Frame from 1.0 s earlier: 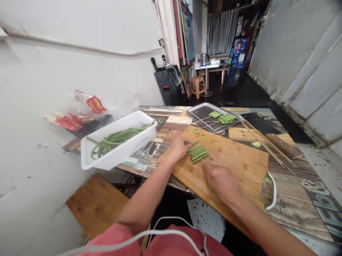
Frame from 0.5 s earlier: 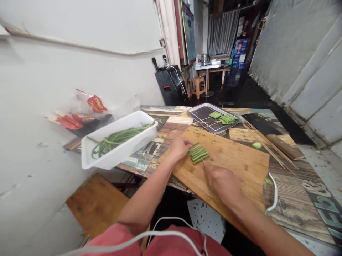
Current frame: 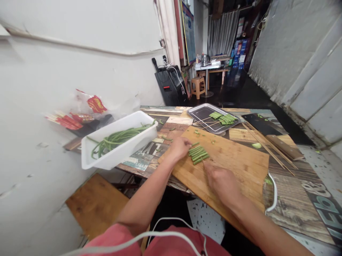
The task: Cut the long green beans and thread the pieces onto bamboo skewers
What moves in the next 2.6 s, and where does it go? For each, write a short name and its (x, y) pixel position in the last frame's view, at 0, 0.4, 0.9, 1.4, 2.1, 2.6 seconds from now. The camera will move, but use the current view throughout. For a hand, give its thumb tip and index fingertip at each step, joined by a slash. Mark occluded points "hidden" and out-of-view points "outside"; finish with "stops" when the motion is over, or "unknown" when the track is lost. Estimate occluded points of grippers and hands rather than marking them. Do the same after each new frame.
left hand: (190, 146)/(192, 145) (189, 146)/(193, 146) (189, 146)/(193, 145) (197, 147)/(195, 145) stops

